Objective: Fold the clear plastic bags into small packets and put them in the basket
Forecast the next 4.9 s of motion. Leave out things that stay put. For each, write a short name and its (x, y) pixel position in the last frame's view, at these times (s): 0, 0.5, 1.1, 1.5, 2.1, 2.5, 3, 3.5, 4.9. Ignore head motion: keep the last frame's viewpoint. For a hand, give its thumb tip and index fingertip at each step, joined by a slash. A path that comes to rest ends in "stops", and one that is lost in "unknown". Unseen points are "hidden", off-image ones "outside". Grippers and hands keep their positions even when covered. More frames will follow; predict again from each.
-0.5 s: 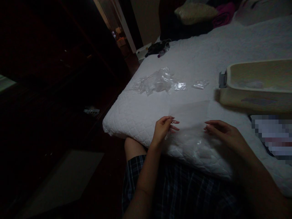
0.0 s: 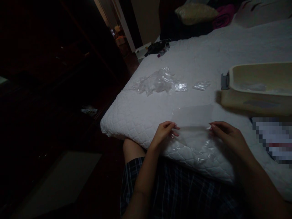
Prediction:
clear plastic bag: (195, 131) (192, 122) (193, 121) (192, 122) (192, 122) (193, 121) (194, 122) (194, 123) (196, 126)
left hand: (177, 122)/(176, 126) (174, 112)/(174, 115) (171, 113)/(170, 110) (179, 121)/(178, 113) (178, 120)/(177, 113) (178, 121)/(177, 113) (178, 121)/(178, 113) (179, 121)/(178, 113) (170, 133)/(172, 128)
right hand: (210, 125)/(211, 125) (205, 112)/(205, 110) (214, 110)/(215, 108) (208, 122)/(207, 114) (216, 127)/(223, 117) (215, 129)/(214, 123) (219, 127)/(219, 124) (227, 128)/(223, 124) (237, 131)/(230, 127)

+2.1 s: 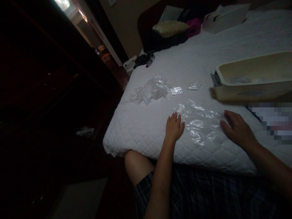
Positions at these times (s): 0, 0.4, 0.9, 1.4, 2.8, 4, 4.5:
left hand: (183, 123)/(180, 115) (184, 123)/(181, 116) (184, 123)/(181, 116) (184, 123)/(181, 116) (180, 137)/(180, 131) (174, 132)/(177, 129) (177, 130)/(177, 129)
right hand: (221, 121)/(223, 111) (221, 123)/(218, 118) (224, 121)/(223, 118) (230, 120)/(226, 117) (240, 121)/(232, 118) (185, 137)/(182, 134) (186, 136)/(183, 134)

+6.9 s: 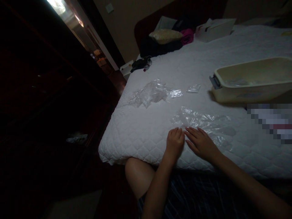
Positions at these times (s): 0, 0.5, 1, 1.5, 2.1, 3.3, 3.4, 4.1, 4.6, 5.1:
left hand: (184, 135)/(185, 133) (182, 136)/(183, 134) (182, 136)/(183, 134) (179, 136)/(181, 133) (180, 136)/(182, 133) (187, 141)/(189, 137) (188, 141)/(190, 137) (188, 142)/(191, 136) (189, 142)/(193, 137) (190, 142)/(193, 136)
right hand: (188, 140)/(184, 133) (197, 135)/(191, 130) (192, 136)/(185, 131) (189, 138)/(185, 131) (191, 135)/(187, 129) (205, 149)/(195, 145) (207, 149)/(195, 145) (205, 137)/(201, 134) (207, 132)/(205, 126) (211, 131)/(206, 127)

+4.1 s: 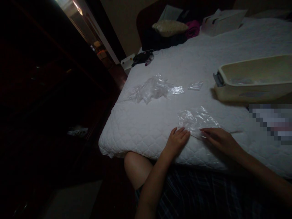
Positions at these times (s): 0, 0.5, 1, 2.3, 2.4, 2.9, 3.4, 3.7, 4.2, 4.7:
left hand: (186, 139)/(189, 133) (188, 139)/(191, 135) (188, 139)/(192, 134) (194, 145)/(198, 139) (194, 145)/(198, 139) (194, 144)/(199, 139) (195, 141)/(198, 138) (191, 140)/(193, 137) (191, 143)/(193, 138) (190, 143)/(193, 138)
right hand: (204, 135)/(200, 132) (206, 130)/(204, 124) (209, 129)/(205, 125) (206, 131)/(203, 129) (206, 131)/(203, 129) (217, 139)/(212, 138) (209, 138)/(201, 132) (208, 138)/(201, 132) (207, 135)/(199, 130) (212, 141)/(204, 139)

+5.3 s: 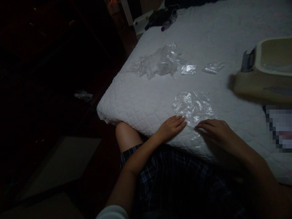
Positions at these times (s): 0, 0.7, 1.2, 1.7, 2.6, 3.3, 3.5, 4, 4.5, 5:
left hand: (180, 128)/(186, 124) (180, 128)/(186, 124) (180, 128)/(186, 124) (180, 128)/(186, 125) (180, 128)/(187, 125) (181, 128)/(186, 124) (180, 128)/(188, 124) (179, 129)/(186, 125) (180, 128)/(187, 124) (189, 132)/(196, 127)
right hand: (202, 131)/(195, 128) (199, 129)/(192, 127) (200, 133)/(192, 131) (197, 129)/(193, 128) (194, 122)/(193, 120) (193, 122)/(191, 121) (192, 123)/(190, 121) (199, 122)/(196, 118) (212, 125)/(209, 122) (212, 128)/(204, 122)

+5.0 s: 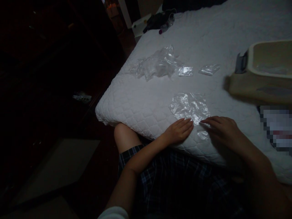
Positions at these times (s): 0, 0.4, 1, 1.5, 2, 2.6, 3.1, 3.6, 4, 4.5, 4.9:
right hand: (209, 128)/(201, 123) (205, 128)/(201, 125) (205, 128)/(201, 125) (209, 131)/(202, 129) (203, 126)/(203, 128) (199, 123)/(200, 119) (198, 126)/(192, 120) (197, 128)/(189, 120) (198, 127)/(191, 114) (209, 123)/(201, 117) (216, 125)/(210, 121)

